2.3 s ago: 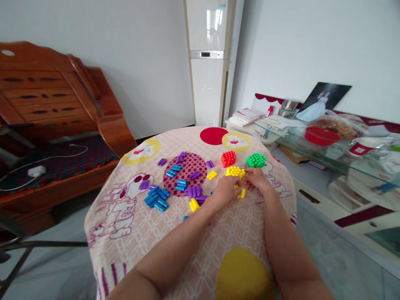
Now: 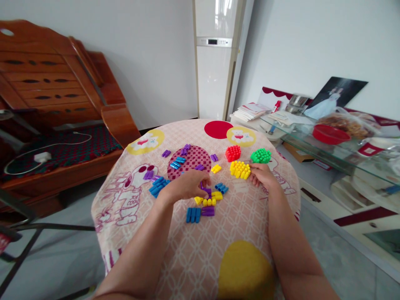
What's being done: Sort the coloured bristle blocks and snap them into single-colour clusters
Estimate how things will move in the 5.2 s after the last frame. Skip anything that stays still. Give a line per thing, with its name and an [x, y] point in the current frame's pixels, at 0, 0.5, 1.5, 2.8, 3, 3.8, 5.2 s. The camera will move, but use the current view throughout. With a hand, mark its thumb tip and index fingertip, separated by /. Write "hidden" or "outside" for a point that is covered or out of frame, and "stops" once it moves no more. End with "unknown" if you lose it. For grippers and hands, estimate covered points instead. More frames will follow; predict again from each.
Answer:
yellow bristle block: [209, 202] [216, 185] [229, 170] hidden hidden hidden hidden
yellow bristle block: [217, 195] [217, 195] [217, 195] [221, 195] [222, 185] [245, 175] hidden
yellow bristle block: [216, 168] [216, 168] [216, 168] [216, 168] [216, 168] [216, 168] [229, 168]
left hand: [205, 194]/[209, 189] [212, 183]/[213, 182] [225, 174]/[228, 163] [215, 198]/[219, 194] [220, 188]/[224, 186] [241, 176]/[245, 175] [222, 169]/[230, 160]

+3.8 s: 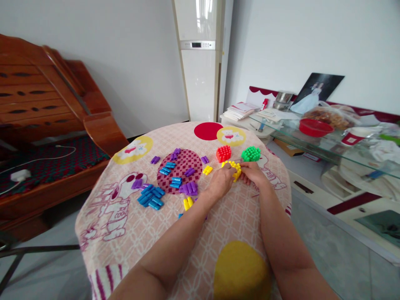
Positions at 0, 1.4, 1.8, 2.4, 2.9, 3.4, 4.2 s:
yellow bristle block: [208, 170] [220, 169] hidden hidden hidden hidden hidden
yellow bristle block: [188, 203] [188, 203] [188, 203] [190, 205] [219, 173] hidden hidden
left hand: [232, 176]/[236, 175] [214, 171]/[222, 161] [192, 173]/[195, 173] [188, 198]/[191, 197] [215, 172]/[219, 173] [194, 163]/[196, 162] [187, 168]/[190, 168]
right hand: [241, 172]/[234, 170] [242, 172]/[234, 169] [242, 171]/[235, 168] [241, 172]/[234, 169] [240, 172]/[234, 169] [241, 171]/[235, 168] [230, 176]/[229, 176]

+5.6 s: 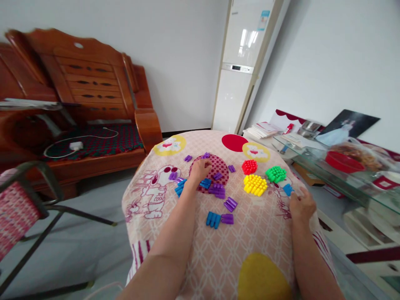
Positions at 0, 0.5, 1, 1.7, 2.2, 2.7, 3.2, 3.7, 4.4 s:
blue bristle block: [200, 168] [204, 169] [218, 174] [244, 183] [254, 190] [279, 189] [290, 189] stops
left hand: [209, 167]/[212, 166] [203, 172]/[207, 166] [201, 178]/[204, 175] [241, 180]/[246, 180] [251, 189]/[256, 188] [245, 181]/[249, 182] [240, 179]/[244, 180] stops
right hand: [293, 191]/[300, 188] [294, 191]/[299, 189] [294, 192]/[298, 189] [256, 192]/[252, 185] [258, 192]/[254, 184] [282, 190]/[282, 191] [292, 193]/[293, 195] [291, 198]/[293, 199] [287, 195]/[293, 195]

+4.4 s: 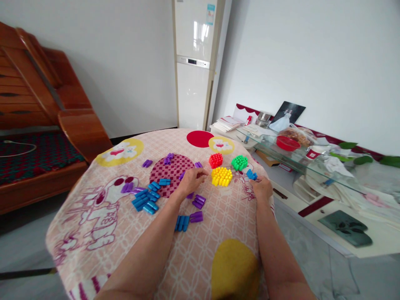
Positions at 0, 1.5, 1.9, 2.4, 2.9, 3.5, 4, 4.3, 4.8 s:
blue bristle block: [164, 182] [186, 176] [220, 180] [250, 173] [248, 173] hidden hidden hidden hidden
blue bristle block: [154, 187] [180, 183] [212, 187] [208, 187] [210, 186] [215, 184] [218, 180] [247, 173] [249, 175]
left hand: [204, 177]/[208, 176] [184, 177]/[185, 176] [215, 182]/[217, 180] [211, 180]/[212, 179] [212, 181]/[214, 180] [215, 180]/[215, 178] [216, 181]/[215, 179] [211, 177]/[211, 176] [203, 175]/[205, 173]
right hand: [250, 180]/[254, 179] [236, 179]/[235, 177] [221, 185]/[220, 184] [250, 175]/[251, 176] [247, 175]/[249, 174] [217, 186]/[215, 185] [221, 183]/[220, 185] [248, 175]/[248, 177] [250, 176]/[253, 178]

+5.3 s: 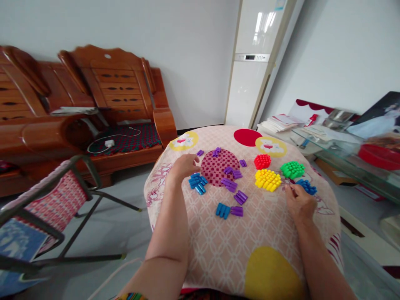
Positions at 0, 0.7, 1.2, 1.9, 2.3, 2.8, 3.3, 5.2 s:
blue bristle block: [196, 178] [219, 173] [249, 189] [301, 186] [298, 182] hidden hidden hidden
blue bristle block: [202, 180] [202, 180] [202, 180] hidden hidden [222, 185] [231, 185] hidden
left hand: [199, 170]/[199, 165] [221, 177]/[221, 173] [252, 196]/[258, 188] [241, 183]/[244, 179] [239, 183]/[243, 179] [223, 178]/[226, 176] [233, 182]/[232, 180] [238, 179]/[239, 176]
right hand: [287, 186]/[288, 187] [285, 185]/[283, 188] [255, 195]/[251, 192] [303, 192]/[300, 191] [299, 185]/[298, 184] [284, 189]/[279, 187] [271, 191]/[267, 191] [320, 193]/[305, 198]

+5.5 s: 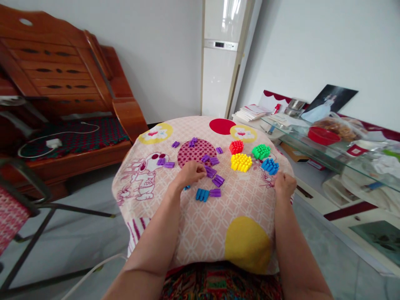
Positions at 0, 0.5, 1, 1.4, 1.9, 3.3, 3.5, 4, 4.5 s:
wide blue bristle block: [202, 195] [202, 195] [202, 203] [213, 187] [224, 187] hidden hidden hidden hidden
blue bristle block: hidden [196, 166] [196, 166] [196, 166] [196, 166] [196, 166] [198, 168] [223, 178] [263, 166]
left hand: [205, 176]/[206, 177] [204, 201]/[207, 196] [206, 207]/[207, 201] [219, 184]/[215, 183] [226, 181]/[221, 184] [197, 168]/[200, 161] [199, 170]/[201, 164] [225, 183]/[228, 174] [222, 180]/[225, 173]
right hand: [280, 171]/[273, 176] [280, 171]/[272, 175] [279, 171]/[272, 175] [244, 183]/[242, 182] [223, 192]/[219, 191] [265, 173]/[263, 173] [264, 174]/[261, 173] [227, 182]/[225, 185] [263, 159]/[263, 163]

